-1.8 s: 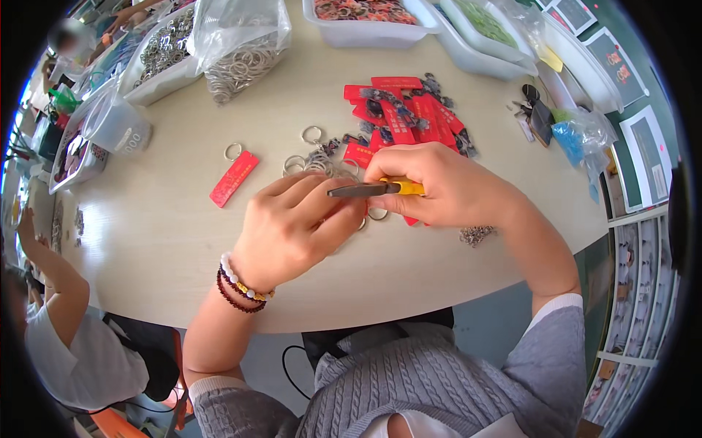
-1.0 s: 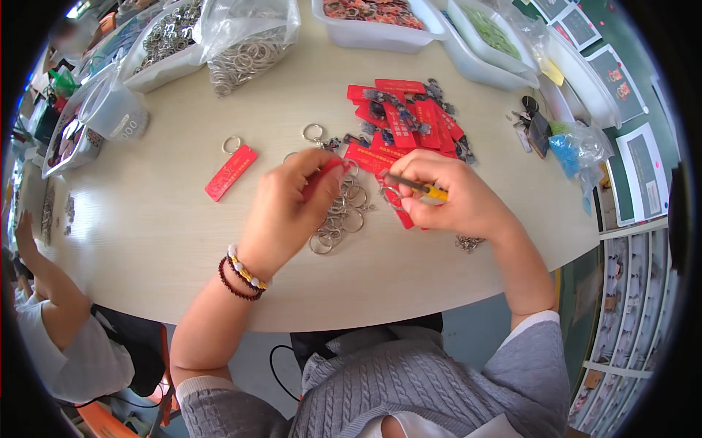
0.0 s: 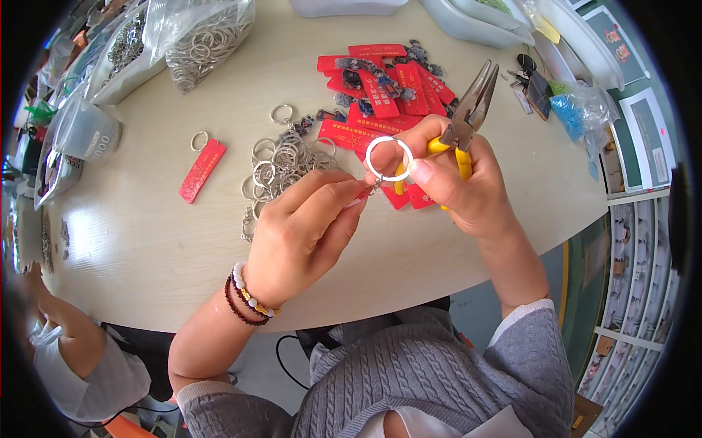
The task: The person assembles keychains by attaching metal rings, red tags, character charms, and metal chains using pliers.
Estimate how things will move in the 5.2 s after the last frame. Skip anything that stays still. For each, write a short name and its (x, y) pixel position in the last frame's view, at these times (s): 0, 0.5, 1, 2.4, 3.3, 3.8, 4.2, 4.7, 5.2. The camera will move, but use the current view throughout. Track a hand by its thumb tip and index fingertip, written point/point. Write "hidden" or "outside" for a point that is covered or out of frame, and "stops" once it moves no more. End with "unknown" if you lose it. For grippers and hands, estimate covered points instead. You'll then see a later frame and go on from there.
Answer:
yellow-handled pliers: (458, 132) (461, 188) (400, 179) (492, 139) (489, 209) (511, 201) (495, 196) (496, 166) (475, 173)
red tag: (361, 195) (338, 189) (335, 193) (277, 187) (191, 192) stops
red tag: (348, 136) (348, 136) (348, 136) (348, 136) (348, 136) (359, 134) (341, 125) (380, 177) (400, 208)
metal key ring with chain: (388, 159) (388, 199) (339, 206) hidden (190, 160) stops
left hand: (353, 208)/(358, 188) (342, 194)/(346, 175) (326, 197)/(333, 173) (268, 176)/(275, 152) (341, 170)/(354, 139) (331, 151)/(361, 122) (348, 138)/(355, 124) (370, 177)/(358, 167) (377, 216)/(380, 197)
right hand: (406, 168)/(399, 150) (415, 203)/(411, 190) (397, 194)/(389, 161) (480, 145)/(482, 134) (492, 219)/(497, 211) (510, 210)/(512, 205) (505, 206)/(506, 201) (471, 195)/(470, 193) (445, 213)/(448, 206)

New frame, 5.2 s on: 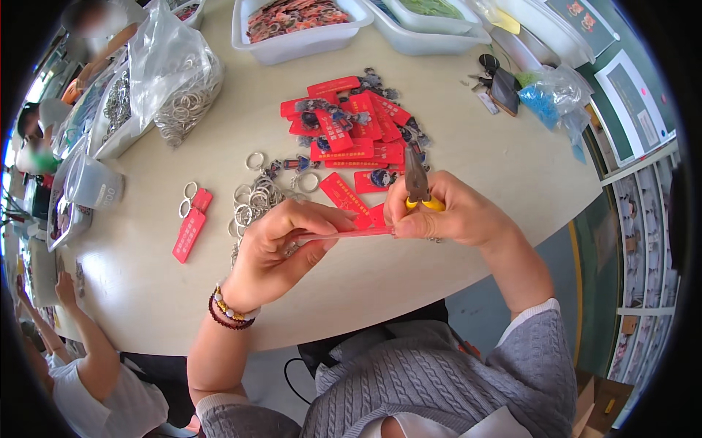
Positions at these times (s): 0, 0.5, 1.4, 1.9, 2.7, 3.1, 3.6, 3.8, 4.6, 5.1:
yellow-handled pliers: (418, 189) (377, 208) (311, 218) (352, 175) (386, 161) (386, 163) (370, 202) (356, 210) (325, 221) (313, 229)
red tag: (353, 232) (348, 235) (230, 195) (256, 205) (317, 217) (317, 216) (318, 224) (321, 229) (265, 229) (269, 235)
metal key ring with chain: hidden hidden hidden (319, 191) (315, 200) (313, 201) (314, 226) (318, 236) hidden hidden
left hand: (333, 241)/(329, 225) (341, 237)/(336, 228) (221, 175)/(227, 171) (240, 184)/(259, 174) (309, 232)/(307, 212) (308, 232)/(305, 212) (306, 237)/(306, 213) (309, 241)/(309, 218) (264, 230)/(257, 213) (272, 232)/(262, 223)
right hand: (391, 231)/(398, 224) (353, 239)/(365, 232) (316, 224)/(322, 208) (334, 203)/(337, 194) (350, 198)/(349, 188) (353, 200)/(348, 188) (335, 225)/(338, 213) (321, 228)/(331, 212) (343, 232)/(320, 200) (336, 237)/(329, 210)

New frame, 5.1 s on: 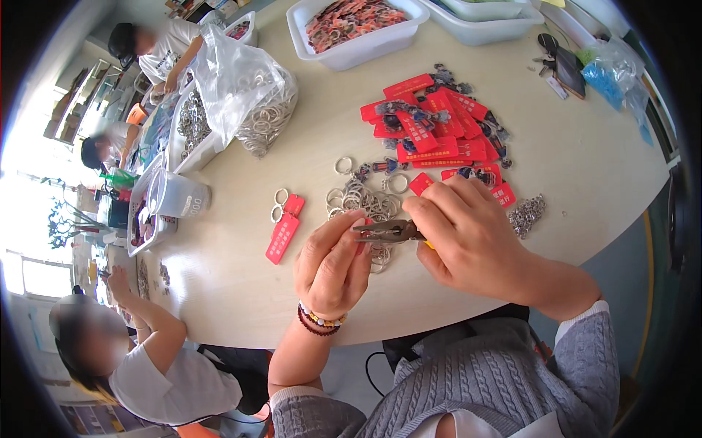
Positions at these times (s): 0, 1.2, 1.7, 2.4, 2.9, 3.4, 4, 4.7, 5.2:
yellow-handled pliers: (404, 231) (558, 199) (555, 206) (534, 161) (474, 173) (470, 206) (475, 191) (480, 209) (432, 156)
red tag: (362, 239) hidden (265, 230) stops
red tag: (501, 196) (501, 196) (501, 196) (467, 204) (429, 250) (427, 265) (437, 223) (463, 240) (378, 199)
left hand: (365, 236)/(356, 228) (267, 202)/(257, 185) (455, 202)/(452, 173) (445, 187)/(440, 158) (440, 208)/(440, 202) (448, 232)/(454, 214) (453, 233)/(447, 221) (456, 247)/(456, 237) (379, 186)/(377, 170)
right hand: (426, 238)/(418, 213) (561, 212)/(563, 206) (565, 214)/(566, 210) (512, 183)/(511, 185) (449, 197)/(451, 198) (466, 221)/(468, 204) (463, 220)/(469, 211) (474, 246)/(473, 234) (412, 184)/(418, 184)

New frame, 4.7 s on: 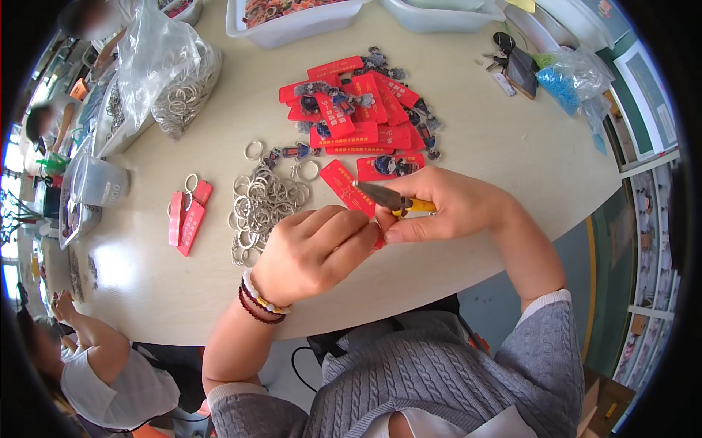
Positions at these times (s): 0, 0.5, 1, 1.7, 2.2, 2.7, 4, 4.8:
yellow-handled pliers: (398, 203) (342, 141) (330, 207) (382, 143) (385, 150) (369, 162) (313, 210) (463, 170)
red tag: (376, 237) (278, 187) (217, 187) (323, 211) (319, 211) (275, 211) (277, 224) (160, 212)
metal key ring with chain: hidden hidden (319, 217) (347, 176) (350, 187) (283, 211) hidden hidden
left hand: (369, 243)/(369, 232) (280, 174)/(278, 157) (212, 167)/(224, 159) (312, 222)/(312, 205) (311, 223)/(308, 204) (278, 219)/(272, 196) (268, 217)/(264, 202) (165, 201)/(162, 192)
right hand: (388, 243)/(389, 230) (316, 173)/(325, 172) (333, 220)/(331, 208) (361, 176)/(353, 171) (363, 189)/(353, 178) (350, 196)/(340, 177) (317, 225)/(333, 208) (462, 180)/(464, 171)

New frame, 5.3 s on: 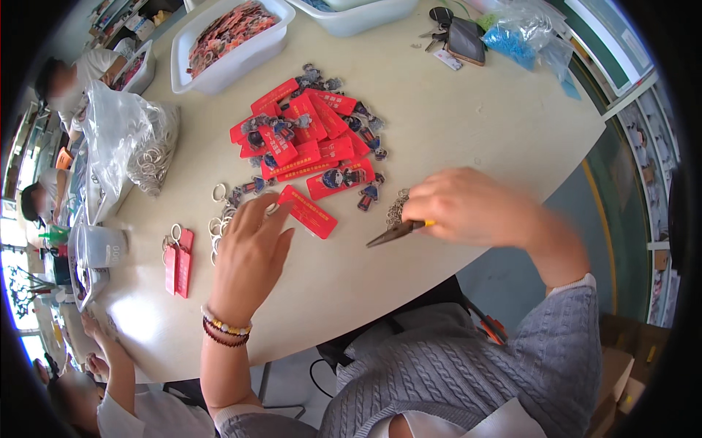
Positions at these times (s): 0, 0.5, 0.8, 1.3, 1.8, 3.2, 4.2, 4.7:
yellow-handled pliers: (404, 228) (373, 235) (376, 201) (348, 172) (362, 198) (348, 259) (273, 226) (303, 165)
red tag: (307, 211) (315, 218) (282, 192) (274, 218) (296, 237) hidden (195, 241) (262, 240)
left hand: (280, 229)/(284, 202) (295, 226)/(307, 203) (290, 204)/(281, 186) (278, 220)/(259, 203) (301, 246)/(300, 223) (323, 278)/(322, 266) (180, 217)/(200, 214) (265, 250)/(259, 234)
right hand: (420, 227)/(421, 219) (400, 221)/(398, 221) (375, 220)/(373, 206) (326, 221)/(330, 199) (340, 236)/(351, 219) (351, 277)/(341, 259) (287, 225)/(280, 213) (293, 204)/(296, 195)

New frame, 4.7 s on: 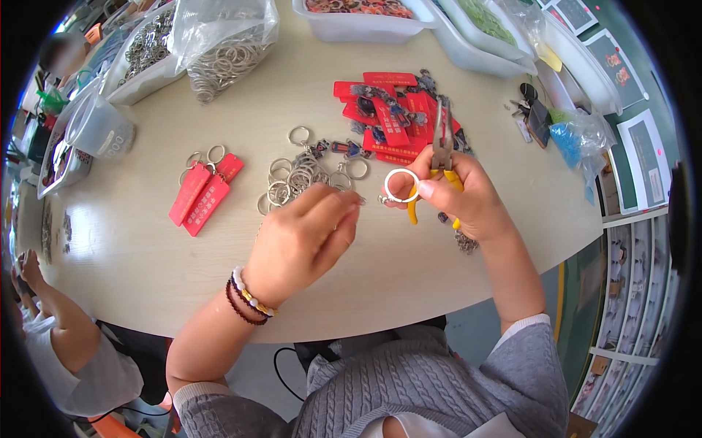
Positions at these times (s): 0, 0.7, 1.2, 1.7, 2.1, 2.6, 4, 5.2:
yellow-handled pliers: (442, 159) (451, 172) (456, 173) (449, 176) (456, 175) (420, 217) (351, 225) (470, 205)
red tag: (355, 208) (362, 220) (364, 222) (373, 232) (372, 229) (369, 236) (320, 227) hidden
metal key ring with chain: (401, 185) (404, 200) (409, 201) (401, 204) (410, 201) (375, 243) (338, 242) hidden
left hand: (347, 219)/(350, 200) (349, 228)/(363, 204) (354, 232)/(365, 209) (355, 240)/(367, 217) (354, 237)/(370, 213) (349, 236)/(369, 212) (313, 217)/(318, 203) (270, 183)/(275, 154)
right hand: (416, 188)/(414, 181) (425, 202)/(417, 190) (426, 206)/(430, 199) (419, 209)/(419, 202) (426, 206)/(425, 198) (383, 235)/(391, 223) (382, 243)/(375, 191) (471, 215)/(474, 207)

